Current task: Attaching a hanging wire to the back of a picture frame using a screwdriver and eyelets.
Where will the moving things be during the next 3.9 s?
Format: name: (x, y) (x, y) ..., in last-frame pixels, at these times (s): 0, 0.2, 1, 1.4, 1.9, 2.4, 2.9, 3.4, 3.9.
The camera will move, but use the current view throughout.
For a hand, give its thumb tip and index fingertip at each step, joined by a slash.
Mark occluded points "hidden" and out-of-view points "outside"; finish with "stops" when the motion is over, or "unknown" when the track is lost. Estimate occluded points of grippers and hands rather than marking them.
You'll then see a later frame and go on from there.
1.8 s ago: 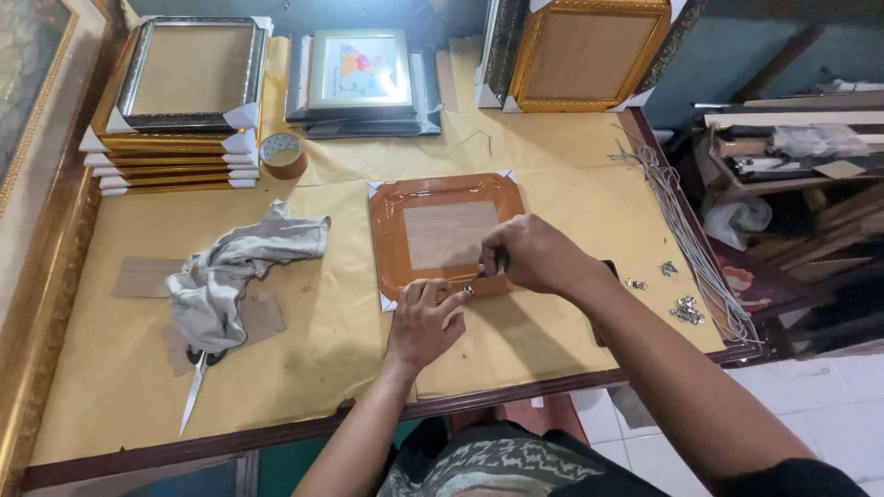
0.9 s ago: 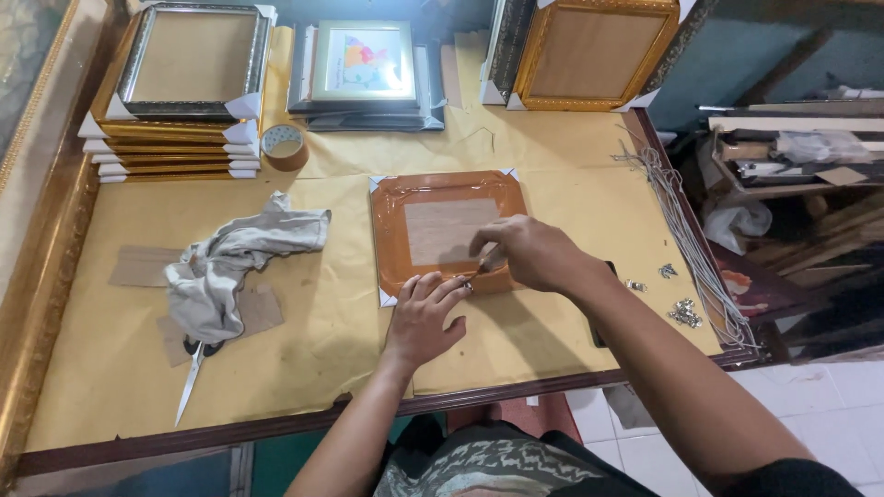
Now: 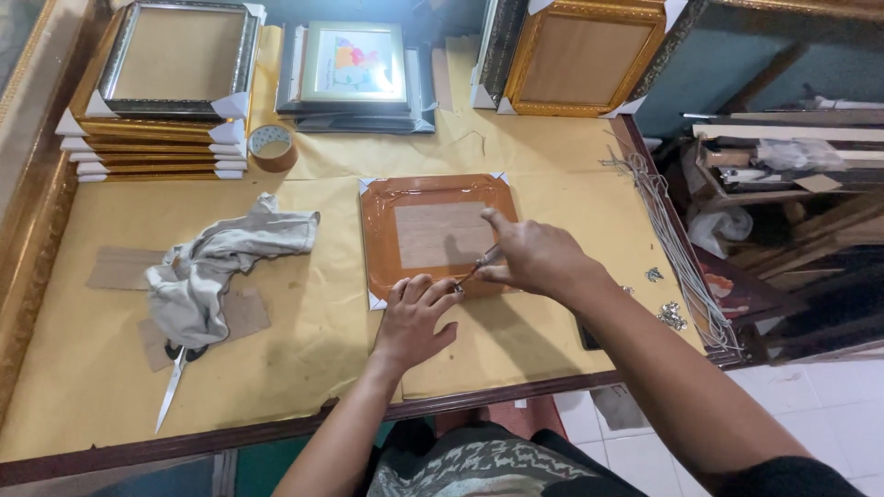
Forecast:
right hand: (482, 274)/(485, 219) (484, 248)/(490, 241) (488, 245)/(502, 238) (504, 260)/(487, 272) (487, 254)/(484, 230) (487, 280)/(475, 227) (503, 267)/(489, 255) (491, 231)/(506, 237) (507, 259)/(483, 260)

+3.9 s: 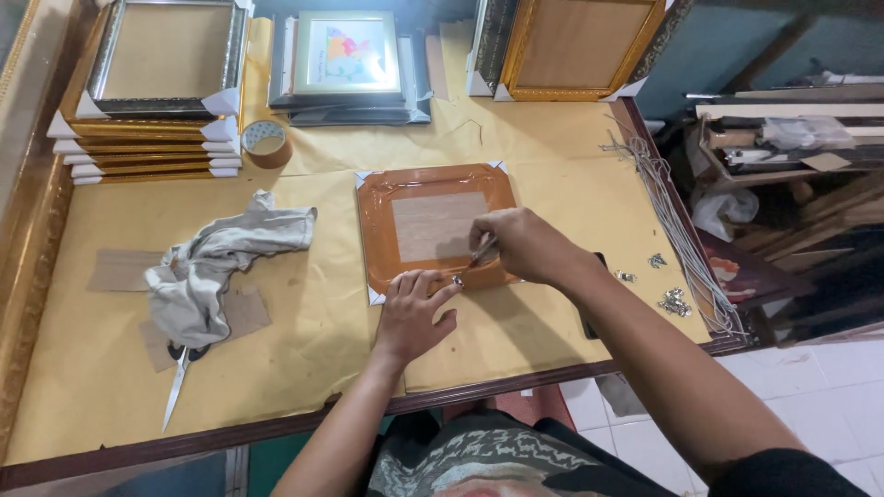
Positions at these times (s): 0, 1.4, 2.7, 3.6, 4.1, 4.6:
right hand: (505, 251)/(481, 253) (490, 257)/(485, 227) (471, 261)/(479, 213) (479, 222)/(501, 233) (501, 240)/(487, 242) (494, 243)/(502, 219)

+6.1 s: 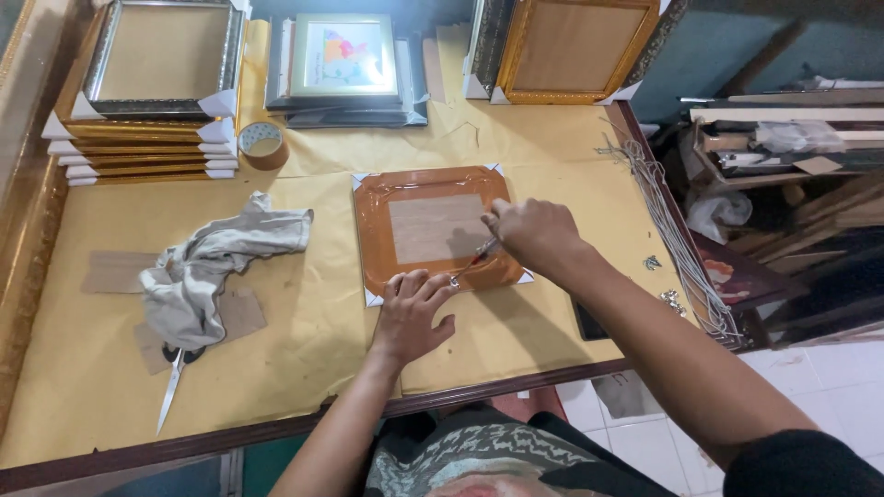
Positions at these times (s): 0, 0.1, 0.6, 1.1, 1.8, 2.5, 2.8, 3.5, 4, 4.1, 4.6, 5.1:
right hand: (488, 221)/(499, 220) (490, 241)/(488, 221) (478, 264)/(469, 206) (491, 253)/(479, 262) (484, 260)/(479, 239) (481, 244)/(480, 224) (493, 255)/(473, 262) (499, 254)/(471, 247) (482, 228)/(484, 219) (478, 238)/(475, 223) (479, 260)/(454, 214) (480, 257)/(473, 224)

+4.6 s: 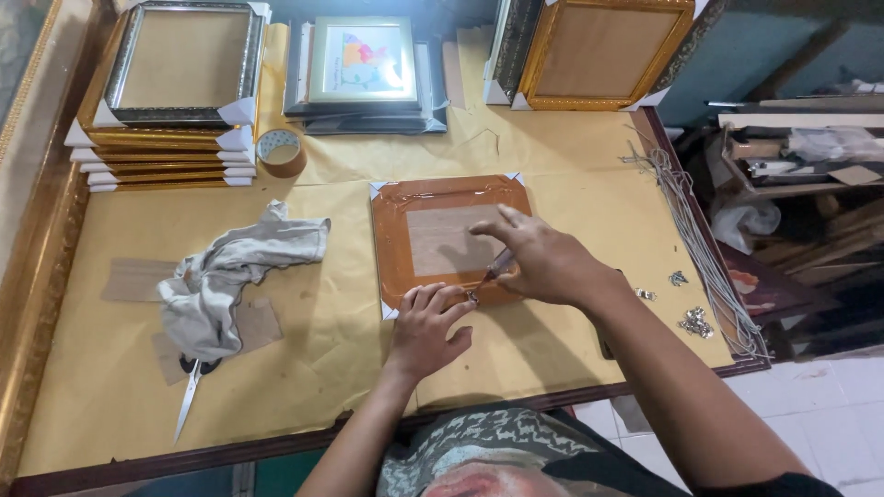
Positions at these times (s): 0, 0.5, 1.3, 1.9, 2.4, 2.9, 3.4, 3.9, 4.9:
red-collared screwdriver: (497, 265) (495, 274) (498, 277) (502, 277) (497, 276) (496, 278) (491, 281) (494, 278) (499, 284)
right hand: (501, 283)/(476, 233) (502, 279)/(495, 244) (508, 277)/(495, 245) (514, 246)/(526, 247) (519, 279)/(484, 236) (514, 284)/(495, 262) (494, 258)/(511, 250) (532, 269)/(492, 270) (490, 262)/(532, 259)

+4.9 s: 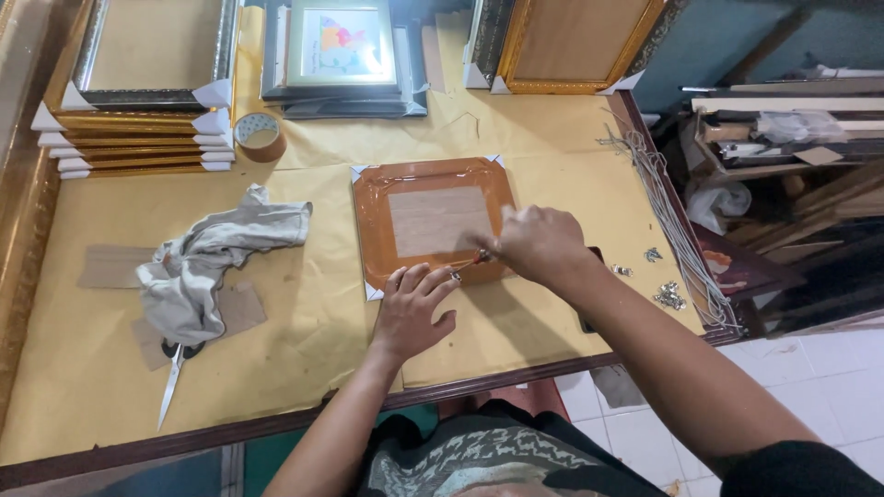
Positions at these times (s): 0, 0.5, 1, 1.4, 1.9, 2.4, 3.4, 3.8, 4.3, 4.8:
red-collared screwdriver: (481, 257) (475, 255) (479, 256) (471, 258) (475, 257) (476, 253) (469, 257) (470, 259) (472, 258) (558, 250)
small metal hanger eyelet: (456, 275) (456, 275) (456, 275) (456, 275) (456, 275) (456, 275) (445, 268) (446, 268) (448, 269) (456, 254)
left hand: (449, 315)/(459, 282) (451, 313)/(455, 283) (450, 315)/(456, 285) (450, 313)/(454, 283) (449, 311)/(452, 283) (449, 311)/(450, 282) (436, 268)/(446, 264) (444, 271)/(441, 262) (446, 270)/(443, 260) (454, 258)/(453, 253)
right hand: (471, 235)/(513, 233) (501, 252)/(479, 257) (490, 233)/(495, 225) (485, 258)/(463, 265) (481, 234)/(483, 230) (471, 277)/(456, 213) (486, 246)/(482, 222) (491, 256)/(481, 269) (501, 255)/(483, 249) (575, 271)/(582, 252)

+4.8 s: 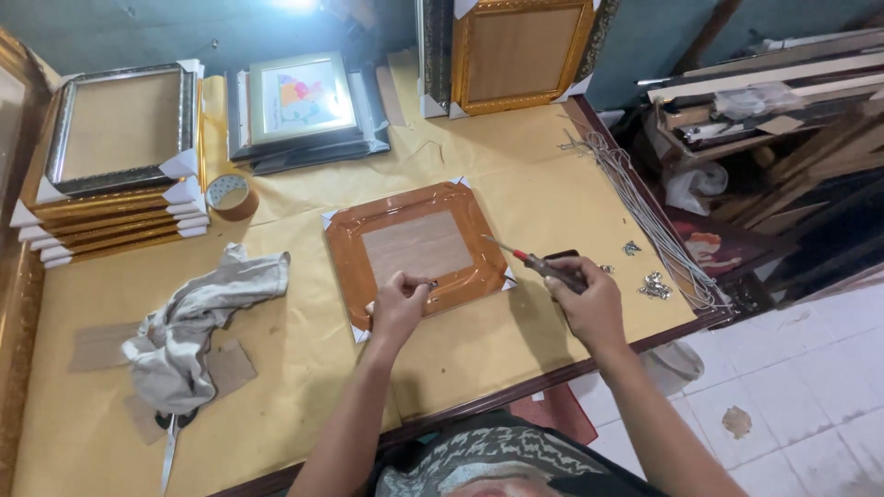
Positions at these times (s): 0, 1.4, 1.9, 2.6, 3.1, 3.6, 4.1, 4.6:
small metal hanger eyelet: (431, 283) (459, 274) (474, 285) hidden hidden (621, 265) (611, 265) (611, 265)
left hand: (431, 287)/(431, 281) (459, 277)/(461, 279) (479, 286)/(474, 279) (598, 292)/(596, 283) (613, 279)/(613, 274) (638, 256)/(638, 247) (589, 267)/(588, 264) (403, 310)/(384, 286)
right hand: (549, 281)/(553, 262) (468, 279)/(469, 271) (535, 280)/(544, 276) (676, 270)/(677, 265) (661, 246)/(663, 234) (691, 263)/(693, 251) (669, 262)/(663, 259) (507, 282)/(506, 265)

